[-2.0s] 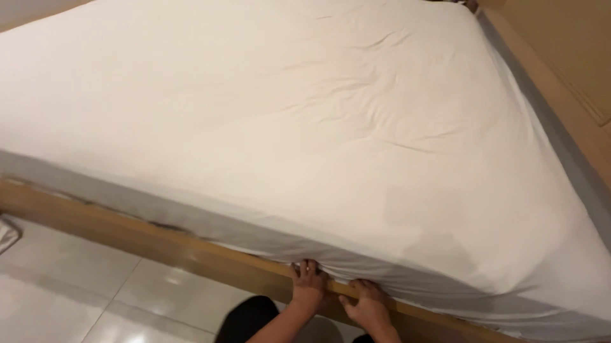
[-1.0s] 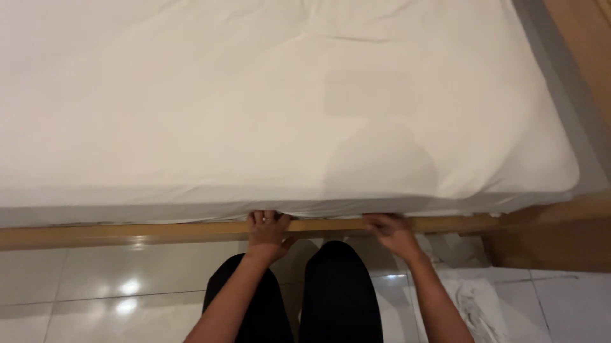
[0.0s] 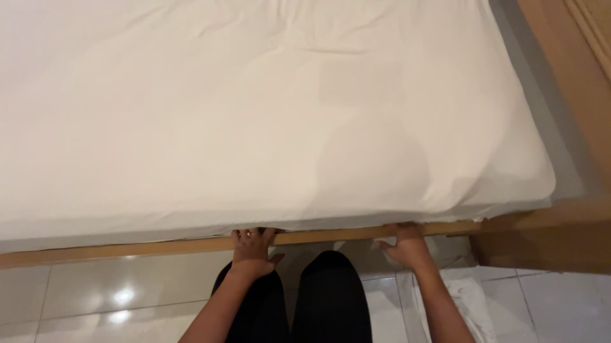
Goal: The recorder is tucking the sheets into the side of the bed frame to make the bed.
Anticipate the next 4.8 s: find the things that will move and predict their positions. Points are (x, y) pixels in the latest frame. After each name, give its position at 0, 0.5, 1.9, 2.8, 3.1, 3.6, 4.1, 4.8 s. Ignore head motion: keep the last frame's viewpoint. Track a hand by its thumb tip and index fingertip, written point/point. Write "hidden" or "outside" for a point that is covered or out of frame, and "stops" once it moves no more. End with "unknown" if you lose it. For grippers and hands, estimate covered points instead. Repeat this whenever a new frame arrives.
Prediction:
white fitted bed sheet: (267, 114) (213, 94) (214, 68) (222, 46) (231, 52) (243, 41) (225, 56) (254, 70)
left hand: (283, 257)/(272, 227) (314, 298)/(296, 280) (348, 205)/(354, 224) (364, 121)/(339, 104) (355, 131)/(332, 113) (354, 132)/(331, 117) (357, 134)/(335, 118) (356, 119)/(334, 99)
right hand: (380, 243)/(385, 224) (364, 287)/(372, 258) (426, 120)/(442, 123) (452, 123)/(457, 119) (420, 97)/(435, 82) (401, 36)/(407, 47) (407, 53)/(408, 58) (364, 78)/(364, 49)

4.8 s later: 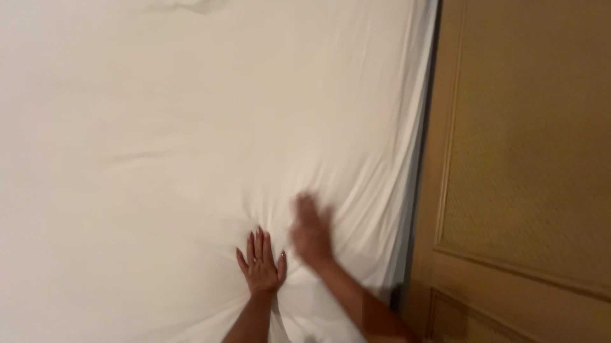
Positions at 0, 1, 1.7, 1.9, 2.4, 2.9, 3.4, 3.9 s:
white fitted bed sheet: (215, 162) (194, 242) (194, 238) (192, 218) (200, 222) (209, 216) (206, 210) (206, 201)
left hand: (282, 255)/(265, 233) outside/(333, 323) outside outside outside outside outside outside
right hand: (294, 226)/(301, 198) outside outside/(380, 340) (386, 311)/(383, 313) (391, 312)/(389, 313) (393, 309)/(393, 305) (390, 306)/(390, 297) (386, 296)/(375, 290)

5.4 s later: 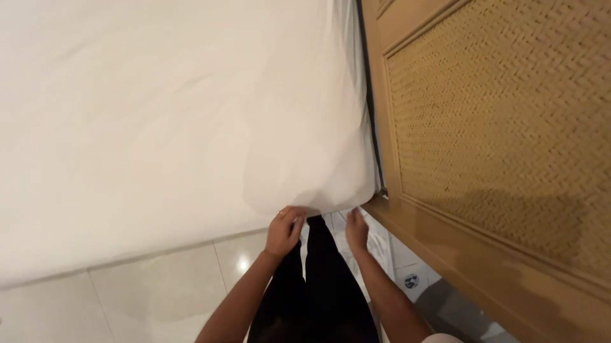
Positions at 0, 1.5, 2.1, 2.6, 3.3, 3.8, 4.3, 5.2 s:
white fitted bed sheet: (186, 119) outside stops
left hand: (299, 216)/(304, 211) (212, 218)/(195, 202) (71, 260)/(54, 253) outside outside outside outside outside
right hand: (353, 210)/(356, 208) (225, 196)/(231, 167) (132, 195)/(136, 167) outside outside outside outside outside

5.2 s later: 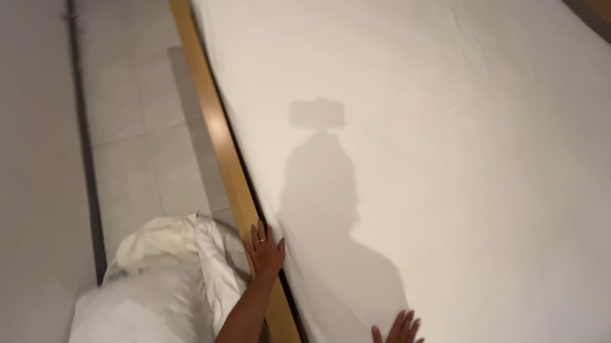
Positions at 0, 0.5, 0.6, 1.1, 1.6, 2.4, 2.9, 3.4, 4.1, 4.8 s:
left hand: (284, 240)/(270, 226) (284, 235)/(283, 220) (286, 233)/(284, 217) (287, 230)/(278, 213) (293, 222)/(275, 205) (307, 237)/(293, 218) (327, 282)/(327, 269) (302, 247)/(303, 247) (224, 113)/(221, 101) (220, 101)/(227, 97)
right hand: (373, 322)/(402, 307) (388, 319)/(423, 307) (389, 319)/(423, 307) (392, 313)/(424, 302) (395, 320)/(436, 310) (345, 235)/(369, 219) (350, 221)/(377, 203) (319, 211)/(339, 183) (244, 126)/(276, 109) (235, 99)/(262, 107)

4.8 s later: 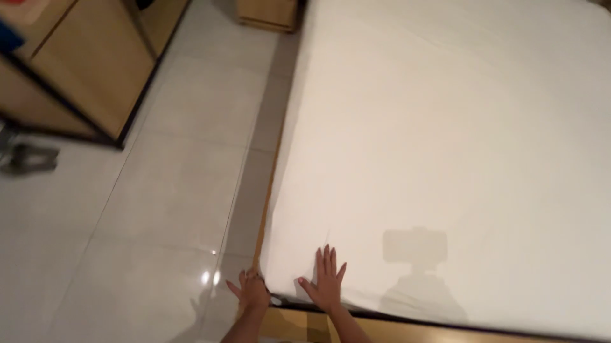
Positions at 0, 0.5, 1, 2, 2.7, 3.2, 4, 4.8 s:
white fitted bed sheet: (439, 157) (466, 176) (461, 181) (447, 145) (449, 144) (453, 139) (452, 146) (458, 155)
left hand: (263, 290)/(257, 277) (287, 282)/(282, 279) (327, 281)/(317, 276) (343, 239)/(341, 235) (344, 250)/(333, 239) (349, 243)/(342, 240) (346, 240)/(341, 239) (346, 251)/(345, 237)
right hand: (296, 277)/(321, 248) (307, 303)/(313, 300) (328, 284)/(335, 290) (344, 242)/(350, 244) (374, 239)/(375, 249) (352, 240)/(366, 249) (358, 238)/(360, 239) (349, 250)/(359, 243)

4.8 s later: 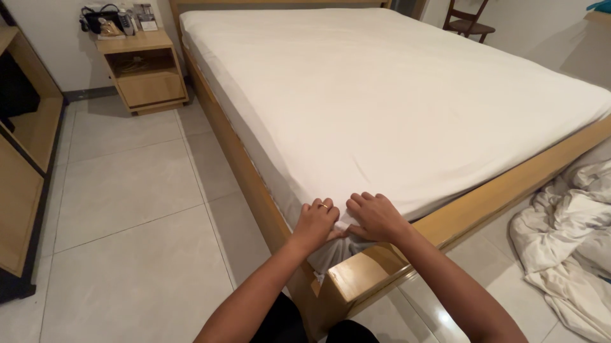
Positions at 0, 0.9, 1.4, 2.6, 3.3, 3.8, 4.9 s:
white fitted bed sheet: (377, 100) (366, 94) (370, 93) (364, 101) (358, 124) (362, 131) (362, 123)
left hand: (346, 235)/(334, 220) (336, 221)/(338, 220) (338, 219)/(334, 219) (337, 249)/(334, 247) (318, 271)/(329, 265) (317, 276)/(325, 270) (337, 274)/(324, 278)
right hand: (349, 228)/(354, 209) (353, 222)/(360, 222) (346, 220)/(353, 210) (355, 246)/(360, 243) (341, 240)/(343, 242) (309, 254)/(326, 261) (373, 218)/(364, 230)

